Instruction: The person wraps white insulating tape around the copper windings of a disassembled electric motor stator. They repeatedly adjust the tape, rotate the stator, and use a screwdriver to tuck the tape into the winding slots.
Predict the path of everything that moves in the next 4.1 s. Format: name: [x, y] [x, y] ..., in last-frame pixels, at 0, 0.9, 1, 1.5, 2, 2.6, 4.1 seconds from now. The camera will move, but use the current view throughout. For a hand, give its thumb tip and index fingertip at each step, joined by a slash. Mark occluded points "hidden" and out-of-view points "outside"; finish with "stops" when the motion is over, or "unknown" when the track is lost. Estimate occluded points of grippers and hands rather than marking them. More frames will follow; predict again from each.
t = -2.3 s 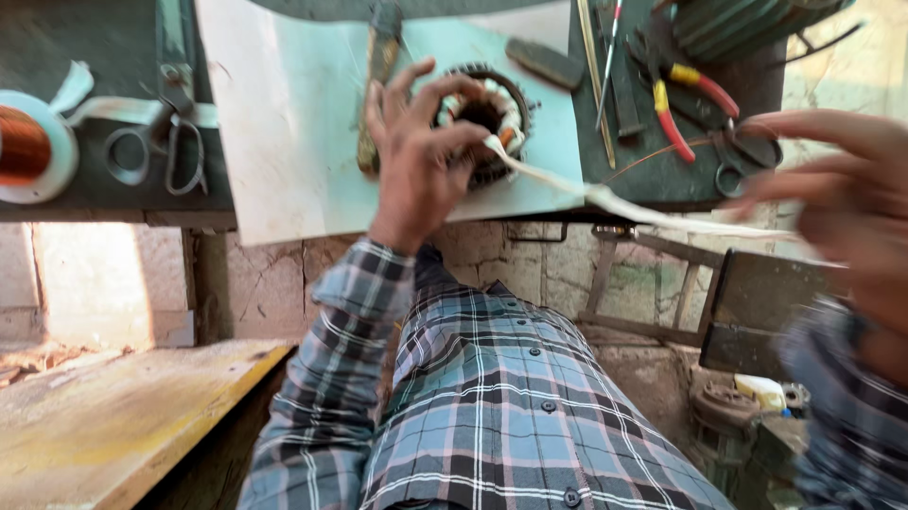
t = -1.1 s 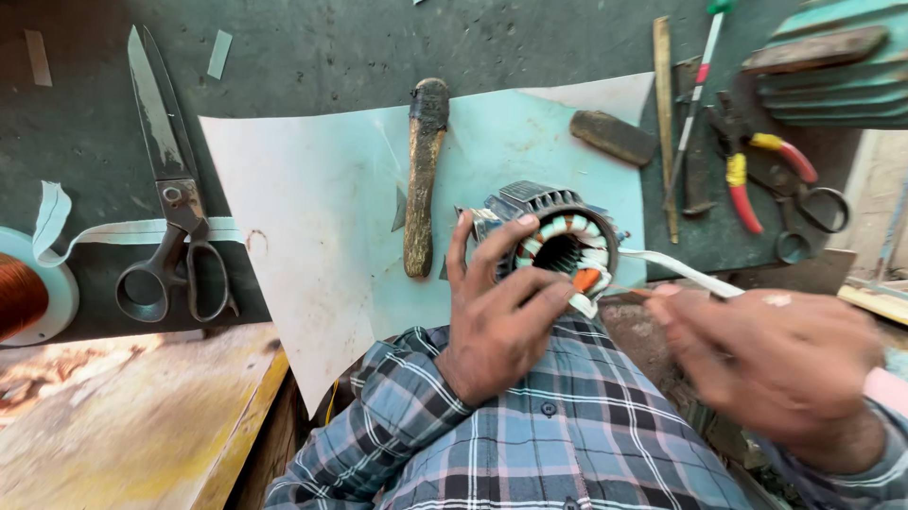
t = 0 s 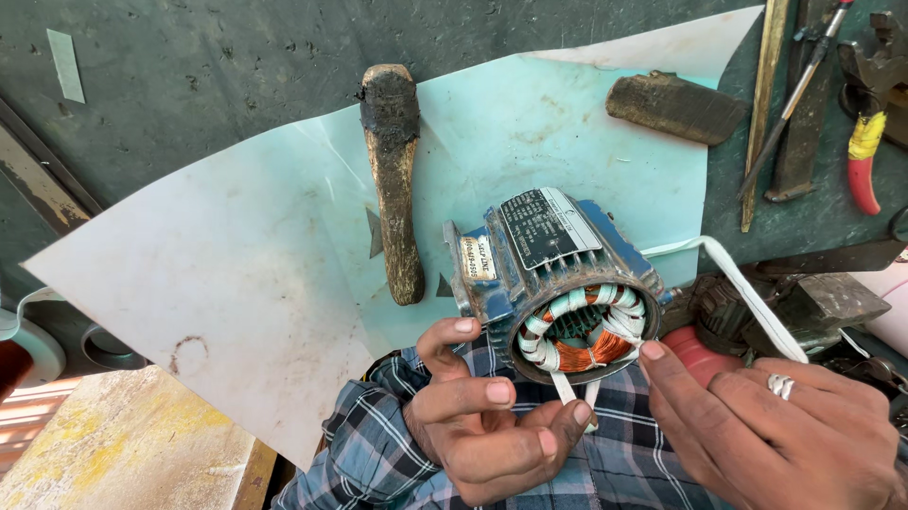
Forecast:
blue motor stator with copper windings: [556, 288] [555, 295] [553, 296] [555, 300] [557, 301] [549, 299] [551, 306]
white binding tape strip: [724, 264] [719, 286] [713, 284] [713, 299] [722, 313] [675, 298] [665, 280]
thin copper wire needle: [634, 344] [628, 356] [626, 359] [626, 369] [619, 372] hidden hidden
left hand: [594, 402]/[579, 444] [596, 416]/[567, 451] [596, 415]/[565, 449] [593, 416]/[561, 457] [595, 417]/[571, 451] [595, 414]/[571, 449] [597, 413]/[576, 441]
right hand: [659, 395]/[647, 353] [656, 412]/[632, 369] [654, 408]/[632, 371] [650, 420]/[636, 390] [658, 435]/[650, 389] [655, 399]/[624, 340] [635, 387]/[610, 331]

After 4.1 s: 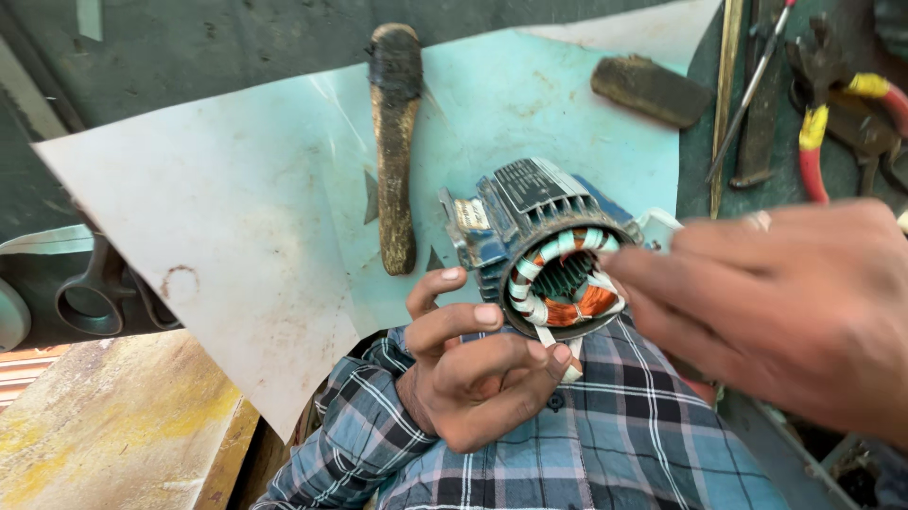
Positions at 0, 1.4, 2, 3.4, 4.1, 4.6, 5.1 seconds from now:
blue motor stator with copper windings: [546, 251] [565, 266] [567, 257] [557, 244] [560, 252] [575, 273] [562, 255]
white binding tape strip: [655, 224] [691, 285] [642, 203] [634, 189] [658, 167] [667, 174] [627, 189]
thin copper wire needle: hidden hidden hidden hidden hidden [769, 246] [683, 259]
left hand: [584, 358]/[564, 376] [577, 379]/[589, 365] [587, 365]/[571, 402] [593, 357]/[566, 393] [582, 336]/[536, 366] [575, 340]/[558, 369] [586, 339]/[542, 379]
right hand: [623, 322]/[602, 267] [668, 404]/[648, 387] [624, 350]/[605, 309] [623, 344]/[594, 298] [671, 352]/[622, 341] [691, 366]/[630, 360] [645, 382]/[611, 339]

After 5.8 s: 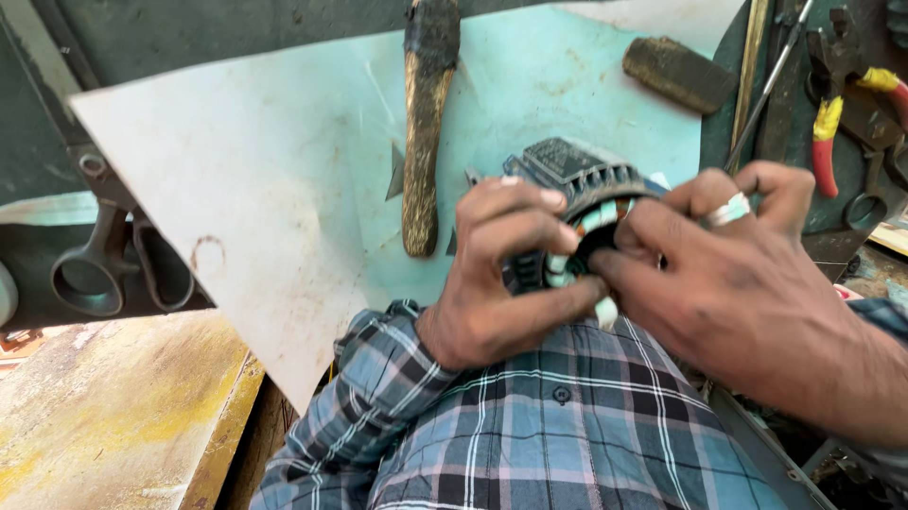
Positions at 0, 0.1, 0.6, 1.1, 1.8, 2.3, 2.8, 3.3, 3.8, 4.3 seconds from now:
blue motor stator with copper windings: [582, 213] [581, 216] [586, 224] [589, 221] [595, 231] [603, 233] [605, 236] [597, 234] [597, 239] [593, 241]
white binding tape strip: [606, 310] [606, 313] [610, 318] [609, 314] [604, 293] [713, 312] [748, 287] [785, 312] [745, 291] [761, 308]
thin copper wire needle: hidden hidden hidden hidden [610, 307] [640, 355] [633, 317] [693, 345] [622, 328] [650, 350]
left hand: [596, 306]/[595, 295] [601, 306]/[595, 290] [604, 317]/[596, 296] [604, 314]/[598, 291] [597, 324]/[603, 318] [585, 308]/[608, 286] [602, 360]/[618, 342] [587, 334]/[610, 312] [610, 352]/[618, 328] [594, 353]/[612, 333]
right hand: [633, 295]/[607, 266] [630, 283]/[602, 255] [624, 284]/[597, 255] [619, 280]/[610, 256] [624, 315]/[628, 299] [670, 378]/[666, 353] [653, 348]/[640, 334] [753, 411]/[737, 367] [667, 378]/[646, 345] [729, 406]/[701, 368]

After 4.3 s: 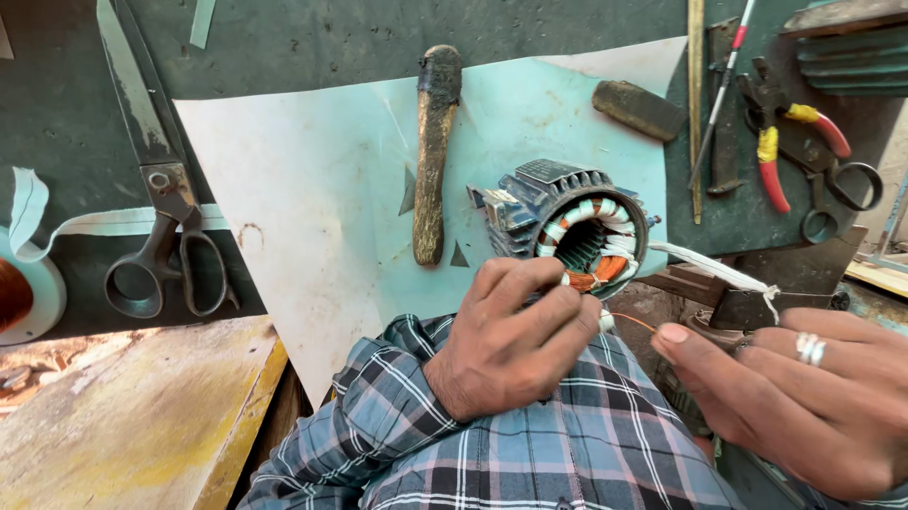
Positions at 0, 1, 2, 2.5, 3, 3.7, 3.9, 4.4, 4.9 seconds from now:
blue motor stator with copper windings: [573, 227] [563, 235] [560, 233] [563, 237] [571, 242] [571, 264] [571, 235] [562, 240] [566, 257]
white binding tape strip: [714, 266] [665, 209] [657, 210] [654, 209] [648, 201] [643, 194] [649, 206] [579, 304] [583, 317]
left hand: [583, 326]/[597, 302] [580, 317]/[560, 344] [582, 320]/[569, 336] [561, 334]/[557, 321] [529, 307]/[548, 294] [541, 326]/[551, 315] [555, 321]/[557, 304] [568, 305]/[564, 282] [573, 314]/[570, 290]
right hand: [707, 371]/[676, 332] [630, 328]/[605, 287] [630, 353]/[604, 309] [652, 376]/[634, 341] [695, 430]/[666, 417] [667, 371]/[626, 349] [627, 330]/[599, 302] [604, 289]/[583, 271] [594, 290]/[582, 269]

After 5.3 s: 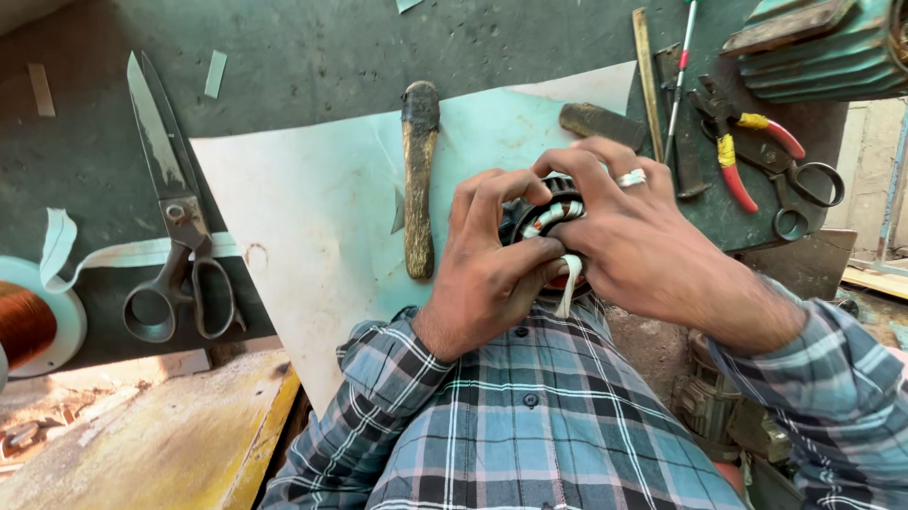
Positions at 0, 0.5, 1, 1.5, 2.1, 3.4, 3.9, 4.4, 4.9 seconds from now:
blue motor stator with copper windings: [553, 227] [563, 220] [571, 221] [564, 218] [557, 226] [558, 226] [558, 222] [563, 227] [572, 234]
white binding tape strip: [570, 280] [570, 271] [575, 273] [628, 266] [636, 249] [659, 228] [651, 233] [659, 243] [671, 261]
thin copper wire needle: hidden [605, 163] [614, 206] [618, 237] [611, 211] [637, 286] stops
left hand: [558, 272]/[554, 247] [553, 253]/[560, 235] [558, 253]/[564, 238] [565, 261]/[572, 235] [563, 266]/[567, 245] [560, 262]/[571, 248] [570, 261]/[566, 243] [575, 263]/[571, 252] [582, 265]/[581, 250]
right hand: [585, 261]/[567, 249] [634, 209]/[631, 169] [669, 231]/[621, 179] [664, 269]/[637, 224] [665, 213]/[635, 196] [714, 163]/[744, 161] [694, 256]/[706, 248] [574, 318]/[583, 298] [592, 315]/[604, 304]

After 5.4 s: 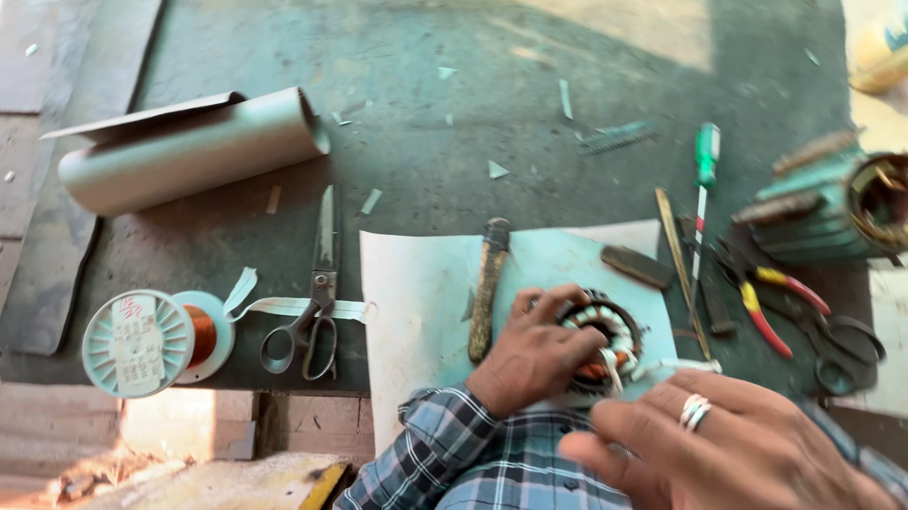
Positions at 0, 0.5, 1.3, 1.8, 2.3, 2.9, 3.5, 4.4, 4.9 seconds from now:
blue motor stator with copper windings: [596, 340] [606, 352] [604, 370] [600, 358] [601, 347] [604, 354] [596, 356] [592, 343] [598, 345]
white binding tape strip: [667, 367] [660, 391] [639, 420] [639, 407] [640, 397] [642, 405] [638, 410] [630, 396] [637, 397]
metal tool drawer: hidden hidden [648, 387] [634, 393] [629, 416] [639, 423] stops
small dark green screwdriver: hidden hidden hidden outside outside outside outside [665, 456] [628, 399]
left hand: [598, 357]/[597, 342] [605, 356]/[609, 345] [595, 358]/[592, 347] [595, 349]/[589, 339] [594, 344]/[588, 335] [600, 349]/[587, 343] [591, 356]/[583, 349] [590, 335]/[586, 328] [598, 340]/[588, 332]
right hand: [599, 472]/[603, 445] outside [664, 433]/[688, 394] [659, 460]/[679, 441] [673, 481]/[684, 471] [643, 449]/[652, 424] [596, 426]/[612, 403] [595, 448]/[606, 428] [679, 452]/[682, 442]

